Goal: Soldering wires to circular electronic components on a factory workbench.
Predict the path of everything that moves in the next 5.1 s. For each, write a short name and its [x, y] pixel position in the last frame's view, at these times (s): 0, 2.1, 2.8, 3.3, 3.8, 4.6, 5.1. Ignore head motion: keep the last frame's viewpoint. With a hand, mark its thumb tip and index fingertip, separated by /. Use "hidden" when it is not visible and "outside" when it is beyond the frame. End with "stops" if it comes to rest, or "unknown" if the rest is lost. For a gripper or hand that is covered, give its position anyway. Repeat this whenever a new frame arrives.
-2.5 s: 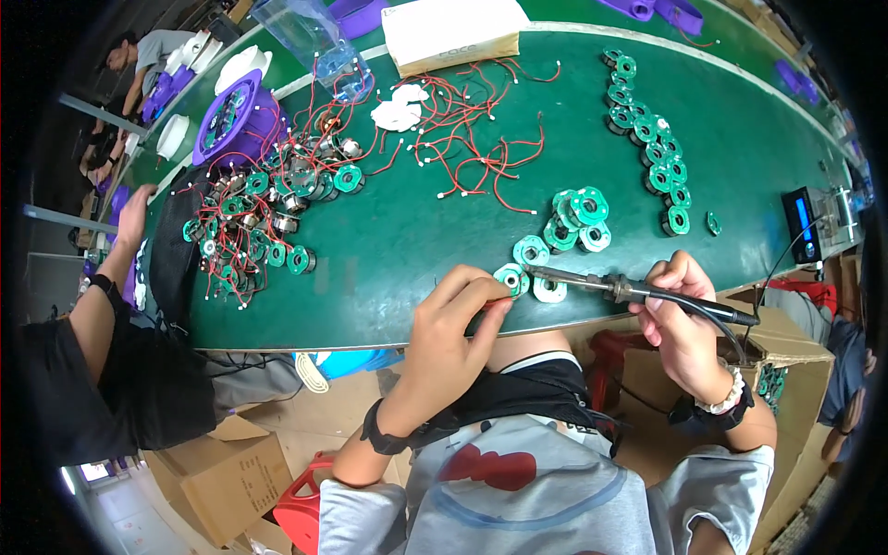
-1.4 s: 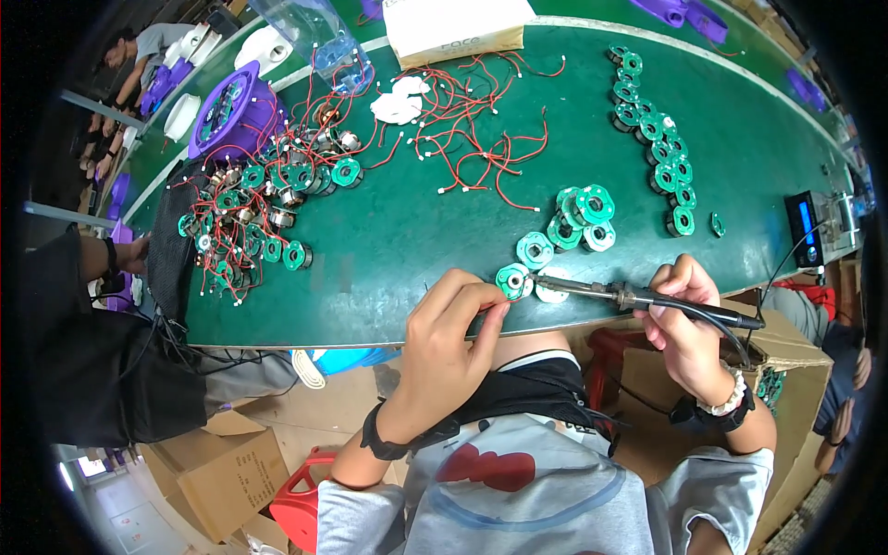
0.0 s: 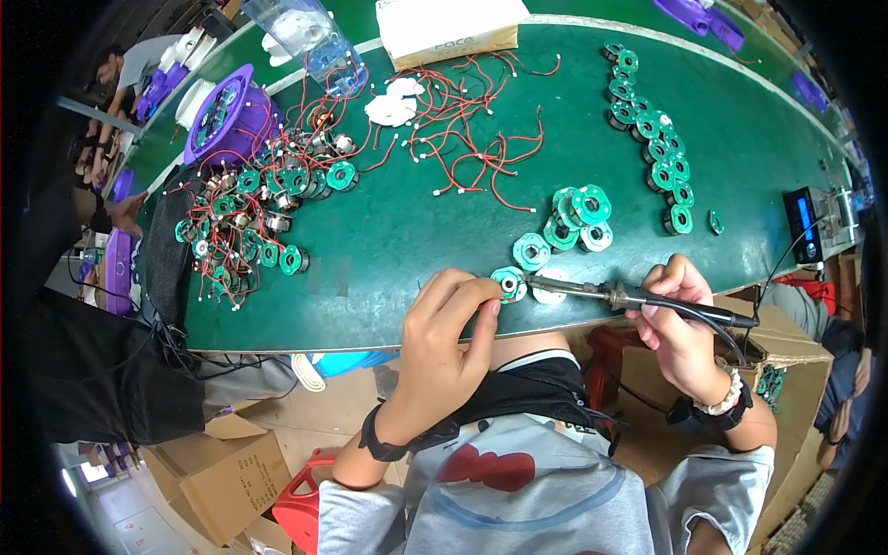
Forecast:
soldering iron: [629, 297] hidden [687, 272] [716, 207] [703, 176] [797, 238] [796, 320]
left hand: [492, 304]/[493, 299] [494, 300]/[493, 295] [442, 113]/[433, 88] [409, 351]/[402, 325] [440, 329]/[415, 308] [364, 283]/[366, 277] [343, 293]/[349, 283]

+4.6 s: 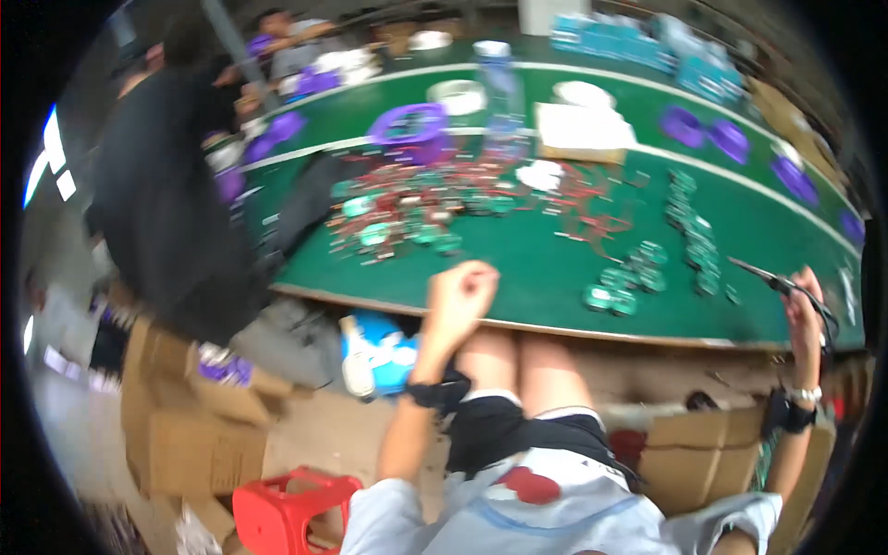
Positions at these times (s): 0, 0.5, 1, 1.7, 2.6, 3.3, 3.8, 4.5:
soldering iron: [784, 286] [790, 351] [783, 355] [794, 350] [731, 273] [725, 274] stops
round green component: [448, 244] [448, 244] [448, 244] [448, 244] [444, 251] [490, 244] [585, 263] [595, 259]
short red wire with connector: hidden hidden hidden hidden hidden hidden [563, 268] [570, 286]
left hand: [490, 278]/[489, 277] [471, 280]/[476, 277] [468, 282]/[473, 278] [472, 279]/[476, 277] [437, 263]/[441, 244] [479, 254]/[480, 239] [569, 274]/[563, 266] [573, 320]/[579, 251]
right hand: [794, 287]/[799, 286] [790, 357]/[797, 351] [781, 357]/[787, 353] [790, 357]/[794, 350] [756, 267]/[755, 262] [747, 267]/[747, 270] [740, 271]/[742, 272] [740, 268]/[742, 272]

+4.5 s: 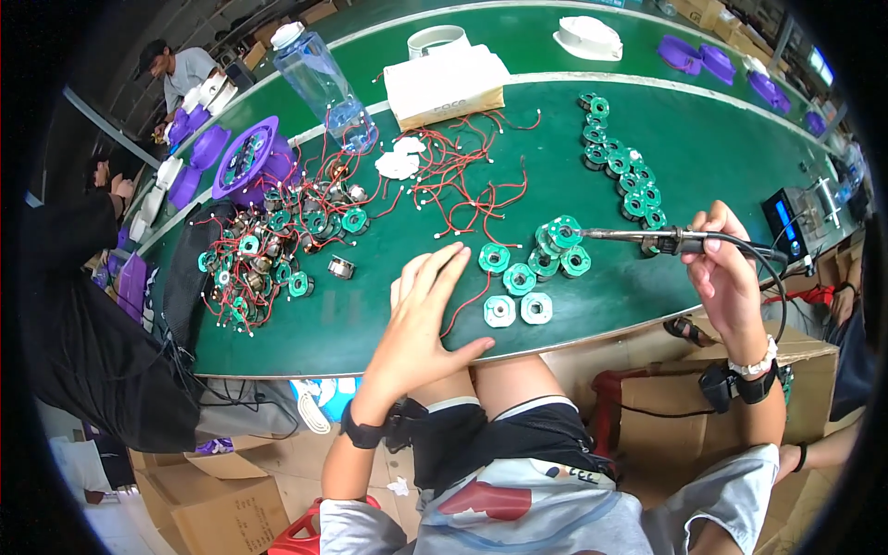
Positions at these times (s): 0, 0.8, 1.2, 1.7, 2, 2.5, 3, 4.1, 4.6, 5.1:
soldering iron: [679, 241] [653, 245] [665, 245] [597, 280] [589, 285] [588, 285] [597, 272] [617, 265] [639, 247] [645, 243]
round green component with metal hub: [499, 311] [499, 311] [499, 311] [499, 311] [499, 311] [499, 311] [499, 311] [499, 311] [499, 311] [521, 314]
round green component: [494, 258] [459, 285] [494, 281] [493, 276] [492, 274] [491, 274] [490, 274] [490, 274] [490, 274] [498, 265]
round green component: [341, 268] [341, 268] [341, 268] [341, 268] [341, 268] [341, 268] [341, 268] [440, 303] [479, 300] [496, 296]
short red wire with connector: [468, 304] [437, 299] [483, 310] [473, 307] [474, 307] [474, 309] [463, 299] hidden hidden hidden
left hand: [484, 342]/[468, 255] [416, 290]/[427, 302] [463, 316]/[466, 318] [450, 320]/[449, 317] [448, 316]/[450, 315] [452, 320]/[452, 319] [441, 308]/[443, 307] [447, 323]/[428, 300] [500, 358]/[450, 252] [537, 332]/[481, 246]
right hand: [710, 233]/[713, 236] [680, 232]/[687, 235] [695, 234]/[698, 238] [614, 278]/[620, 267] [607, 281]/[617, 272] [608, 282]/[617, 271] [618, 272]/[628, 263] [643, 252]/[653, 253] [666, 237]/[674, 239] [675, 232]/[679, 236]

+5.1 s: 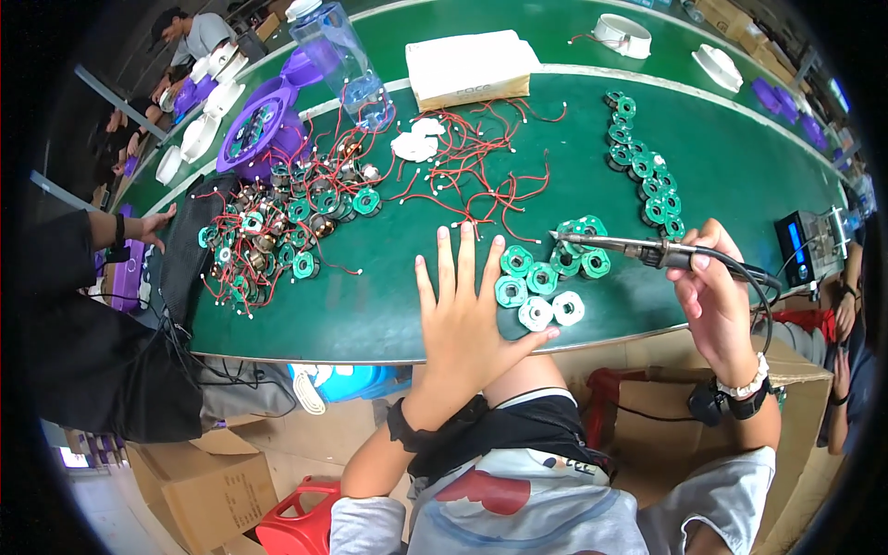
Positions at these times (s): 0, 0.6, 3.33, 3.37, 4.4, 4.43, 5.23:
soldering iron: [669, 255] [721, 227] [701, 277] [700, 277] [689, 263] [687, 265] [647, 246]
round green component with metal hub: [536, 314] [601, 281] [633, 253] stops
round green component: [516, 261] [583, 226] hidden hidden hidden hidden hidden
round green component: [511, 291] [579, 254] hidden hidden hidden hidden hidden
round green component: [568, 308] [627, 278] hidden hidden hidden hidden hidden
round green component: [541, 277] [610, 254] hidden hidden hidden hidden hidden
stack of round green components: [580, 246] [603, 208] hidden hidden hidden hidden hidden
left hand: [549, 332]/[499, 240] [616, 298]/[560, 203] [267, 523]/[264, 510] [288, 514]/[287, 501] [387, 441]/[380, 435] [395, 444]/[388, 435] [415, 436]/[409, 415]
right hand: [699, 248]/[702, 252] [749, 225]/[750, 234] [740, 280]/[740, 287] [738, 280]/[740, 289] [730, 272]/[724, 261] [730, 271]/[719, 251] [726, 252]/[705, 258]

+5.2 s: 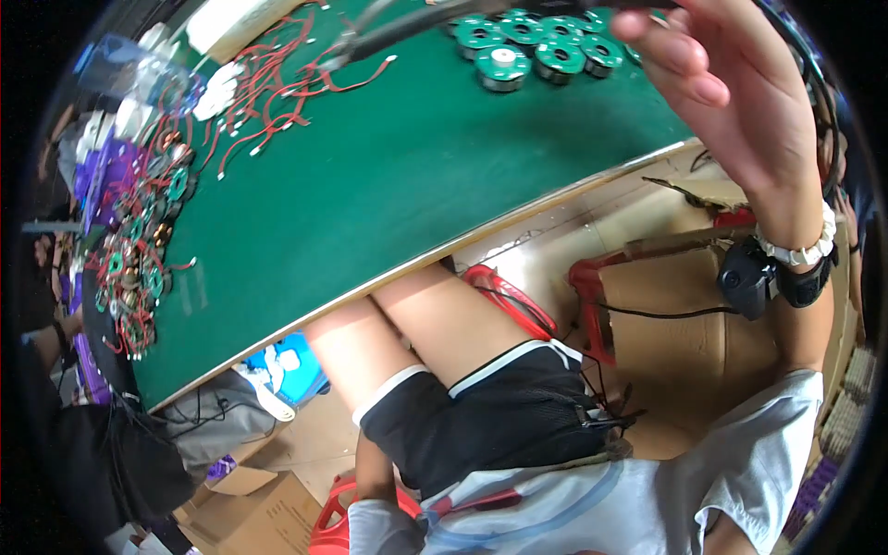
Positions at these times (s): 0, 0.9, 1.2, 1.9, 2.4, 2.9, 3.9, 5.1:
soldering iron: [472, 11] outside outside outside [746, 23] outside outside outside
red plastic stool: [508, 298] [391, 389] [382, 396] [347, 408] [414, 328] [429, 321] [452, 311] [452, 311]
left hand: [404, 402]/[392, 381] [417, 349]/[393, 340] [435, 344]/[428, 327] [413, 400]/[419, 389] [407, 409]/[415, 388] [417, 462]/[421, 453] [401, 408]/[397, 396] [179, 251]/[180, 278]
right hand: outside outside outside outside [777, 24]/[758, 6] outside unknown

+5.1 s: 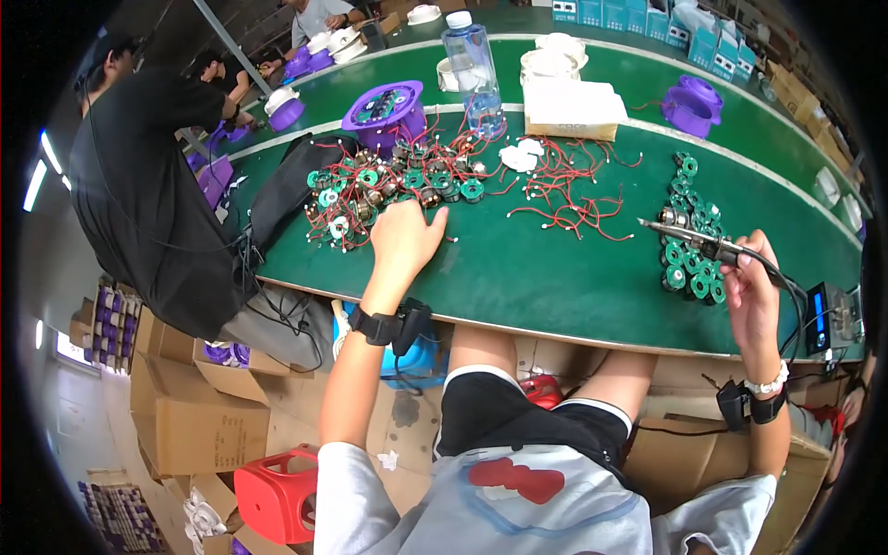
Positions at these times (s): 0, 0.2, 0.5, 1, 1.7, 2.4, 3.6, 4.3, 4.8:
soldering iron: [719, 250] [730, 255] [721, 256] [725, 252] [700, 284] [691, 297] hidden [688, 296] [706, 282]
round green component: [472, 190] [472, 190] [472, 190] [589, 245] [622, 275] [620, 276] [622, 272] [623, 268] [624, 265]
short red wire with connector: hidden hidden hidden [576, 217] [605, 280] [605, 299] [607, 299] [602, 285] [599, 275]
left hand: [440, 219]/[420, 233] [424, 208]/[415, 210] [401, 167]/[406, 177] [561, 205]/[560, 214] [586, 285]/[582, 284] [582, 311]/[578, 309] [583, 310]/[580, 308] unknown
right hand: [742, 254]/[746, 257] [752, 255]/[756, 258] [741, 259]/[747, 262] [744, 255]/[750, 259] [715, 282]/[726, 282] [706, 296]/[718, 292] unknown

